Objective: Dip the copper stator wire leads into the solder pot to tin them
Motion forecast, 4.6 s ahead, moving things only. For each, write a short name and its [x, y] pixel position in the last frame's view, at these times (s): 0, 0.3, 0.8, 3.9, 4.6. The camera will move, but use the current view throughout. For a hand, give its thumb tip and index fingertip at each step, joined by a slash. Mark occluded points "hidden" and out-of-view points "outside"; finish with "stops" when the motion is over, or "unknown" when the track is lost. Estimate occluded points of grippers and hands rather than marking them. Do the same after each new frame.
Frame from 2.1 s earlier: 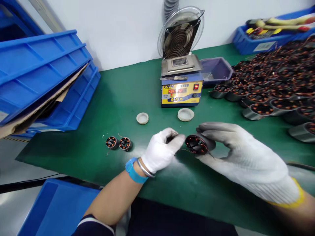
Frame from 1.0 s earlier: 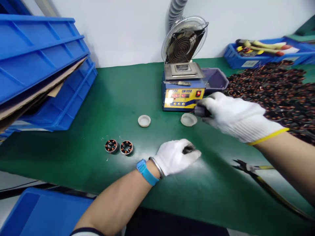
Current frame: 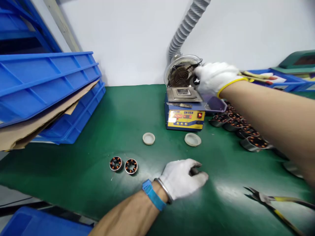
copper-wound stator: [196, 78] [191, 80] [206, 132] [139, 162] [139, 162]
left hand: [208, 176]/[200, 166] [207, 175]/[201, 166] [207, 169]/[187, 147] [234, 195]/[214, 160] [191, 155]/[184, 162]
right hand: [188, 82]/[197, 78] [183, 83]/[194, 83] [198, 147]/[201, 132] unknown

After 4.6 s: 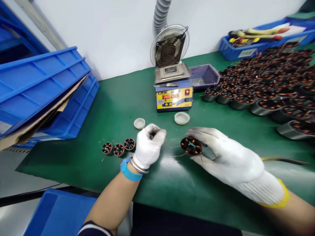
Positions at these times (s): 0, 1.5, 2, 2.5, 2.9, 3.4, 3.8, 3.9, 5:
copper-wound stator: [192, 146] [192, 111] [192, 103] [175, 56] [173, 55] [178, 99] [184, 145] [181, 146] [127, 149]
left hand: [168, 131]/[163, 139] [181, 138]/[178, 141] [180, 137]/[179, 137] [179, 135]/[178, 131] [181, 136]/[180, 131] [182, 134]/[178, 129] [185, 149]/[180, 145] [179, 148]/[177, 147] [162, 128]/[172, 143]
right hand: [195, 149]/[187, 135] [190, 116]/[193, 104] [193, 107]/[191, 104] [176, 64]/[176, 56] [168, 49]/[185, 55] unknown

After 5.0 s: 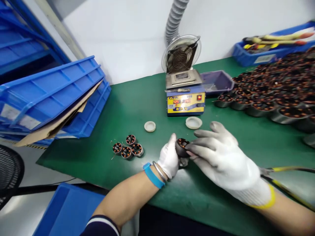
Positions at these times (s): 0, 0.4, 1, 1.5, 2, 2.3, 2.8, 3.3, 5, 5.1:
copper-wound stator: [183, 147] [183, 150] [195, 157] [203, 160] [195, 155] [201, 155] [211, 147] [216, 139] [189, 67] [190, 63]
left hand: [174, 131]/[184, 146] [173, 132]/[184, 147] [173, 130]/[178, 149] [184, 138]/[193, 148] [200, 147]/[203, 151] [205, 151]/[190, 134] [192, 143]/[188, 150] [180, 137]/[179, 147] [195, 145]/[193, 145] [197, 145]/[195, 145]
right hand: [192, 154]/[184, 153] [196, 145]/[194, 140] [208, 154]/[203, 155] [212, 149]/[206, 152] [218, 152]/[207, 133] [204, 156]/[192, 141] [209, 148]/[207, 134] [208, 140]/[211, 127] [178, 64]/[196, 66] [181, 65]/[202, 65]

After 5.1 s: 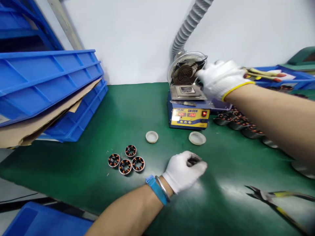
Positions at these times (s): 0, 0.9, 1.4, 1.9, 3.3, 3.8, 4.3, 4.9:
copper-wound stator: [201, 79] [171, 135] [154, 166] [148, 165] stops
copper-wound stator: hidden hidden hidden [214, 174] [214, 186] [212, 179] [214, 176] [228, 177]
left hand: [206, 165]/[201, 164] [208, 168]/[192, 149] [161, 167]/[158, 169] [204, 156]/[212, 165] [200, 164]/[218, 181] [225, 176]/[219, 175] [233, 187]/[206, 159] [223, 178]/[209, 184]

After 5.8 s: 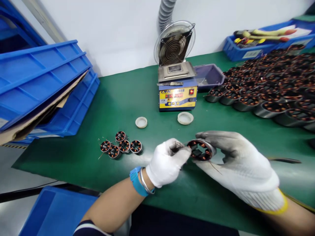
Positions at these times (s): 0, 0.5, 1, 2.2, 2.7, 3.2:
copper-wound stator: [201, 150] [202, 124] [197, 109] [181, 49] [177, 54] [188, 124]
left hand: [191, 147]/[180, 153] [178, 137]/[175, 145] [195, 153]/[190, 154] [208, 175]/[199, 157] [206, 172]/[197, 156] [195, 156]/[175, 133]
right hand: [196, 153]/[198, 142] [198, 131]/[205, 119] [190, 114]/[200, 104] [173, 58]/[188, 53] [169, 62]/[183, 53] [182, 131]/[188, 117]

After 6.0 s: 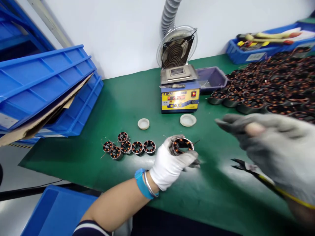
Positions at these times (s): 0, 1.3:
copper-wound stator: [183, 148] [195, 149]
left hand: [203, 154]/[184, 140] [173, 138]/[167, 134]
right hand: [232, 130]/[226, 124] [202, 150]/[188, 139]

